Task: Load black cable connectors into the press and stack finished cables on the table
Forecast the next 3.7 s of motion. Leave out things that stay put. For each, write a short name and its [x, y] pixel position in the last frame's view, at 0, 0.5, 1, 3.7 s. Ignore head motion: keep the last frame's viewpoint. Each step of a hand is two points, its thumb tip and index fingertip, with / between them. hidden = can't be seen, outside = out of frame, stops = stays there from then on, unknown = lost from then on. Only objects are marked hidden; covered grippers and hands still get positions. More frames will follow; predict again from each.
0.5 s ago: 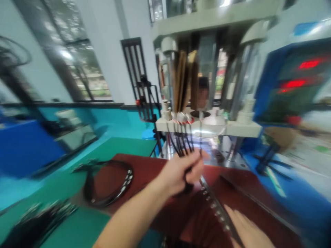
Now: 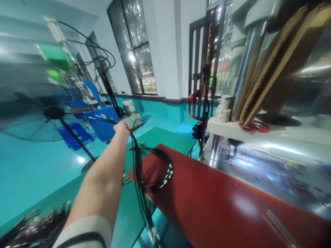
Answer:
bundle of black cables: [138, 169] [133, 186] [139, 190] hidden
bundle of black cables: outside outside outside [258, 187]
left hand: [125, 120]/[130, 119] [147, 146]/[146, 146] outside [269, 169]/[272, 164]

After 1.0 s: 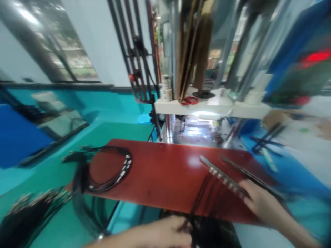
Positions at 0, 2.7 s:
bundle of black cables: [195, 215] [196, 144]
left hand: [195, 241]/[193, 240] [203, 130]/[205, 126]
right hand: [248, 197]/[240, 190] [209, 131]/[204, 130]

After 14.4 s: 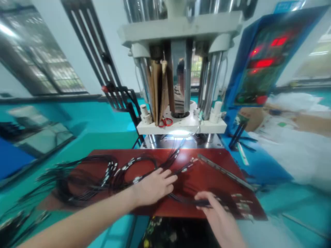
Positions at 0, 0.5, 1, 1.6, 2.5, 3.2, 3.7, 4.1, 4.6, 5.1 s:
long metal connector fixture bar: [223, 172] [223, 172] [223, 172] [220, 171] [221, 170] [220, 171] [217, 171] [217, 169] [214, 170] [216, 171]
bundle of black cables: [168, 192] [165, 178] [167, 175] [166, 182] [168, 183] [170, 185] [170, 184] [169, 181] stops
left hand: [168, 192]/[169, 192] [201, 192]/[197, 199] [214, 183]/[213, 187] [214, 186]/[212, 187] [215, 186]/[214, 188] [216, 189]/[214, 194] [214, 188]/[214, 194] [214, 180]/[209, 183] [215, 185]/[212, 187] [210, 174]/[206, 175]

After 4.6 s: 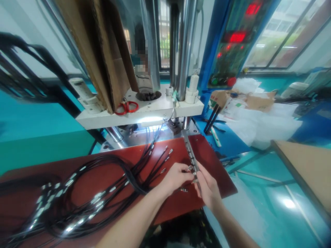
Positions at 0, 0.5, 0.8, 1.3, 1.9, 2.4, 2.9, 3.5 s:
bundle of black cables: [141, 190] [140, 189] [138, 190] [139, 188] [136, 190] [136, 189] [151, 191] [147, 191]
left hand: [194, 177]/[192, 179] [189, 165]/[185, 168] [193, 171]/[188, 174] [184, 162]/[181, 166] [184, 163]/[181, 167] [183, 160]/[179, 165] [180, 157]/[181, 166] [172, 154]/[172, 158]
right hand: [198, 171]/[194, 161] [199, 169]/[196, 161] [196, 171]/[193, 162] [198, 171]/[195, 161] [193, 172]/[191, 162] [196, 173]/[192, 164] [198, 178]/[193, 166] [201, 177]/[197, 166]

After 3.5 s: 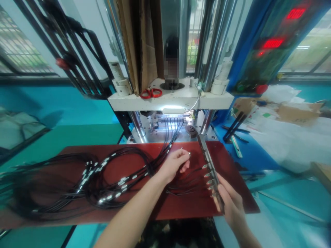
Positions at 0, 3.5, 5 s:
long metal connector fixture bar: [210, 169] [214, 194] [214, 194]
long metal connector fixture bar: [171, 119] [173, 117] [226, 168]
bundle of black cables: [157, 163] [176, 145] [197, 168]
white plastic molding runner: hidden [170, 118] [224, 170]
left hand: [190, 155]/[189, 159] [178, 133]/[187, 135] [205, 151]/[206, 157]
right hand: [218, 184]/[213, 173] [189, 108]/[188, 111] [241, 179]/[238, 173]

